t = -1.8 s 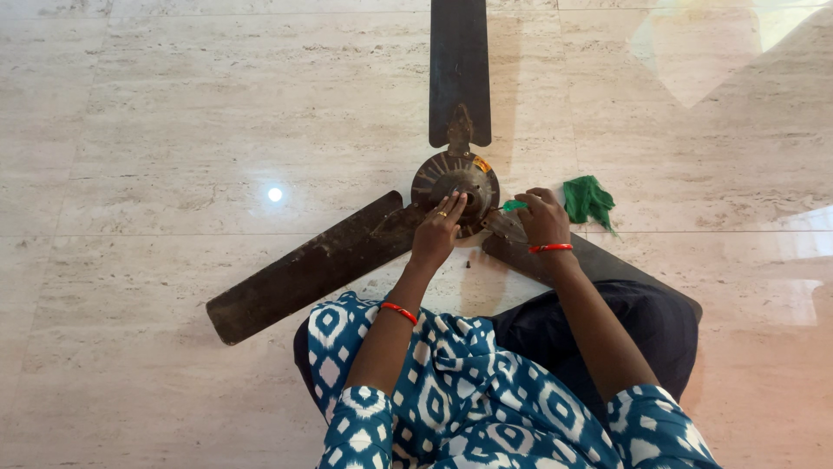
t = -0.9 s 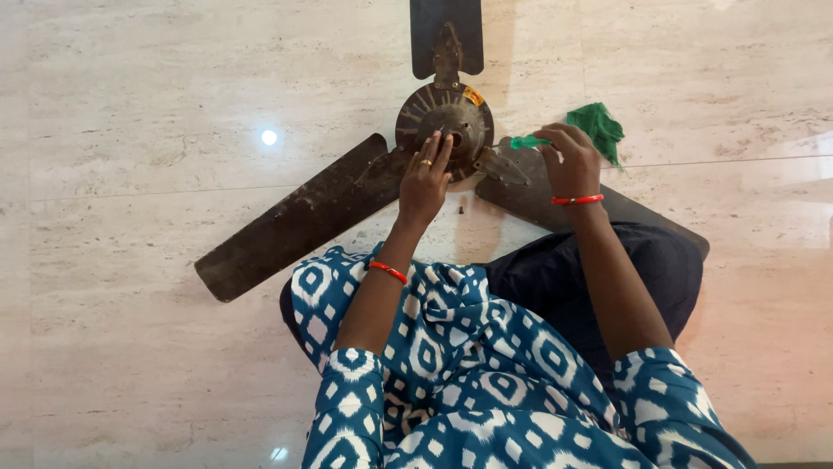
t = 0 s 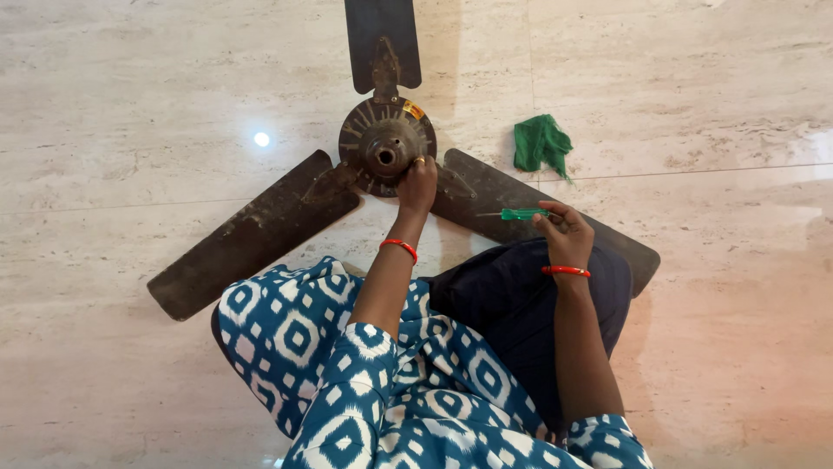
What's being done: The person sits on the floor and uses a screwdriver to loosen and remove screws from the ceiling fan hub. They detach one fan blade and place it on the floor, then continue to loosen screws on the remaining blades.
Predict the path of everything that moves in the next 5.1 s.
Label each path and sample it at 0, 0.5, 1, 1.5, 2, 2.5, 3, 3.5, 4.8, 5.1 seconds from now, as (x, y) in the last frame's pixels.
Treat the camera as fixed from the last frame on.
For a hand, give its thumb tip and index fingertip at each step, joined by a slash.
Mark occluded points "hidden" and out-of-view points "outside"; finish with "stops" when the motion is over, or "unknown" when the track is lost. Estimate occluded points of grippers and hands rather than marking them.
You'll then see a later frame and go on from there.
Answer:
brown fan blade with bracket: (540, 219) (540, 219) (540, 219) (540, 219) (540, 219) (540, 219) (540, 219) (540, 219) (559, 158) (561, 153)
green-handled screwdriver: (517, 214) (515, 219) (509, 222) (509, 224) (535, 208) (569, 165) (532, 185) (492, 207) (615, 173) (616, 163)
green cloth: (541, 143) (541, 143) (541, 143) (541, 143) (541, 143) (541, 143) (531, 144) (429, 223) (474, 209) (461, 234)
left hand: (427, 166)/(427, 167) (433, 160)/(424, 162) (418, 173)/(411, 160) (413, 167)/(411, 164) (412, 226)/(411, 223) (439, 226)/(441, 224) (439, 232)/(444, 232) (409, 213)/(424, 207) (481, 193)/(478, 183) (464, 223)/(460, 209)
right hand: (537, 215)/(543, 201) (532, 219)/(538, 207) (527, 220)/(533, 210) (527, 221)/(533, 212) (575, 188)/(566, 185) (554, 161)/(554, 146) (532, 167)/(542, 150) (466, 212)/(466, 201) (592, 162)/(594, 158) (593, 147)/(600, 143)

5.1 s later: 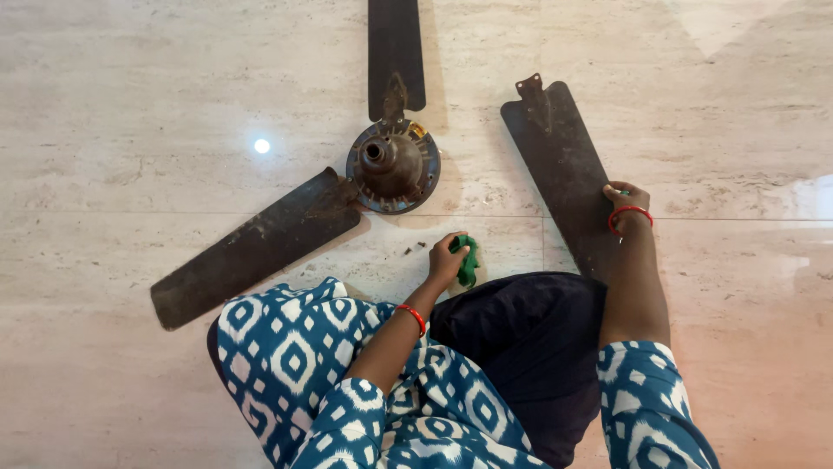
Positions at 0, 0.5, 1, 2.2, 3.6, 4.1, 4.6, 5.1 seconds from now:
brown ceiling fan: (393, 165) (393, 165) (393, 165) (389, 170) (394, 170) (400, 180) (398, 185) (394, 188)
brown fan blade with bracket: (569, 185) (572, 180) (566, 188) (549, 204) stops
green-handled screwdriver: (622, 198) (616, 194) (600, 191) hidden (436, 207) (431, 227) (417, 237) (416, 242)
green cloth: (465, 258) (470, 252) (462, 254) (483, 250) (465, 253) stops
left hand: (469, 248)/(466, 234) (474, 246)/(467, 235) (472, 251)/(462, 221) (401, 169)/(368, 135) (396, 202)/(378, 161) (394, 212)/(384, 171) (401, 205)/(348, 169) (407, 224)/(347, 188)
right hand: (600, 181)/(607, 177) (596, 185)/(610, 181) (580, 185)/(597, 176) (470, 253)/(471, 236) (419, 195)/(423, 190) (417, 211)/(424, 207) (407, 218)/(416, 215) (401, 232)/(410, 229)

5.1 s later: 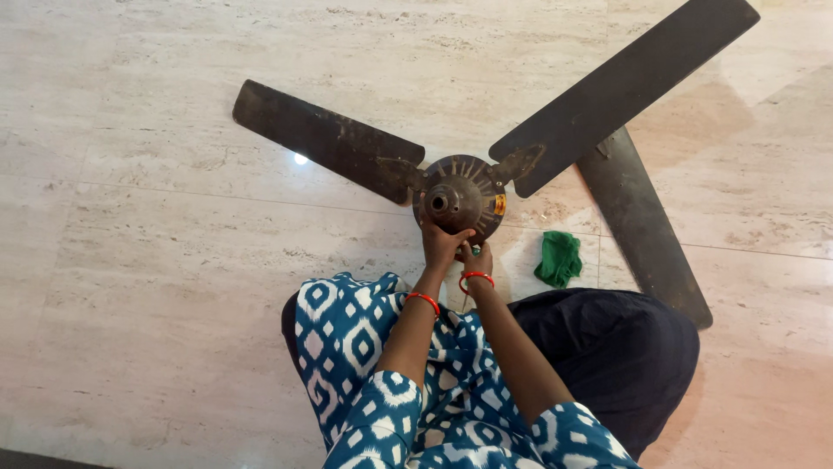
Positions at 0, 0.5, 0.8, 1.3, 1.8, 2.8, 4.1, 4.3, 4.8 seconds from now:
green-handled screwdriver: (475, 253) (563, 257) (561, 213) (535, 195) (535, 191) (515, 189) (536, 218) stops
left hand: (476, 233)/(422, 193) (473, 234)/(424, 194) (470, 235)/(423, 194) (468, 237)/(427, 190) (468, 238)/(428, 190) (468, 238)/(427, 190) (472, 239)/(442, 179) (471, 240)/(441, 181) (493, 173)/(461, 145)
right hand: (462, 242)/(470, 241) (585, 231)/(580, 228) (558, 207)/(574, 198) (530, 189)/(538, 187) (531, 184)/(539, 184) (508, 190)/(515, 180) (537, 221)/(548, 220) stops

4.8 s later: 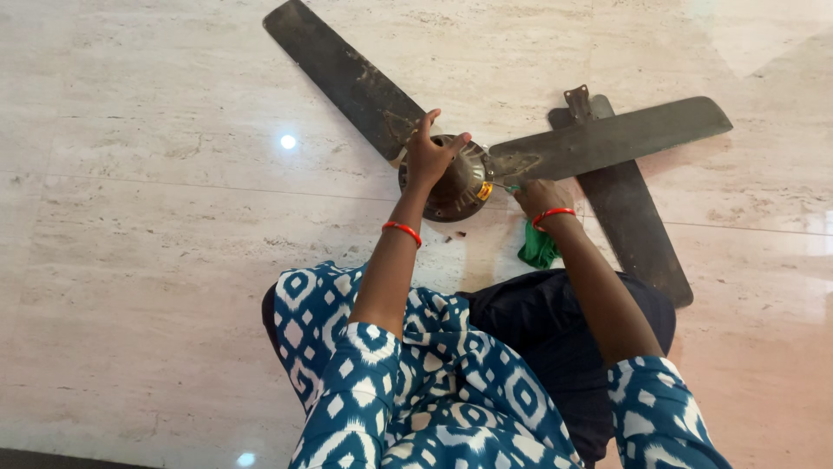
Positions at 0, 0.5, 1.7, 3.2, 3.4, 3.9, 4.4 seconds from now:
green-handled screwdriver: (513, 189) (530, 191) (520, 212) (516, 199) (511, 199) (521, 201) (525, 197)
left hand: (466, 145)/(435, 119) (470, 171)/(460, 162) (467, 185)/(457, 173) (485, 190)/(478, 176) (486, 191)/(478, 178) (482, 190)/(474, 178) (479, 188)/(471, 177)
right hand: (516, 192)/(520, 188) (526, 194)/(532, 187) (518, 214)/(524, 203) (525, 211)/(535, 205) (526, 210)/(530, 208) (518, 211)/(525, 196) (525, 200)/(530, 193)

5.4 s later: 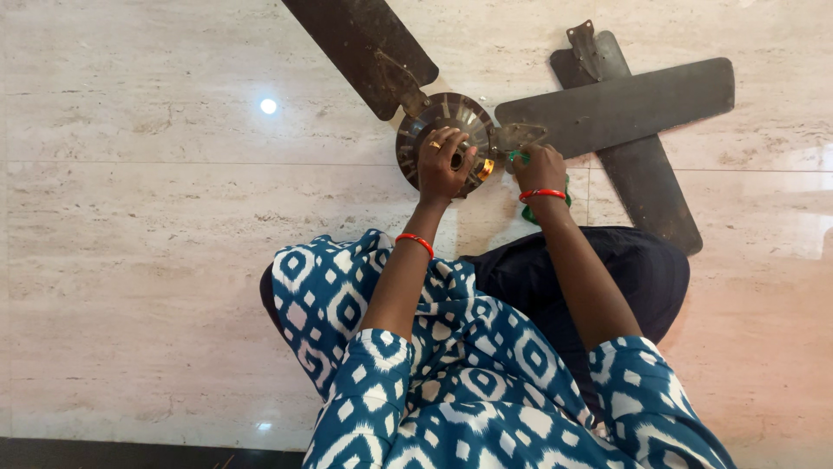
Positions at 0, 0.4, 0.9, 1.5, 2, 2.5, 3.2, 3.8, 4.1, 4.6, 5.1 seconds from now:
left hand: (474, 147)/(464, 136) (473, 150)/(463, 134) (470, 176)/(461, 133) (472, 176)/(450, 127) stops
right hand: (517, 157)/(521, 151) (522, 158)/(515, 149) (530, 156)/(515, 145) (515, 153)/(519, 130) (514, 158)/(514, 144) (513, 157)/(513, 136) (511, 152)/(516, 134) (517, 172)/(510, 155) (521, 162)/(511, 153) (514, 157)/(522, 137) (521, 160)/(513, 145)

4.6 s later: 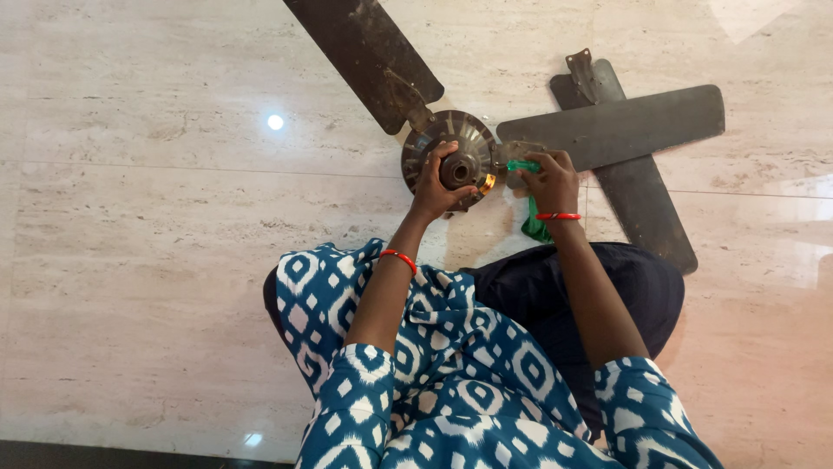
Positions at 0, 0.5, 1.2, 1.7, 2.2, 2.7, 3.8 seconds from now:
right hand: (519, 172)/(527, 153) (526, 175)/(518, 160) (524, 176)/(518, 171) (526, 171)/(522, 161) (518, 176)/(518, 154) (532, 171)/(520, 163) (520, 160)/(512, 155)

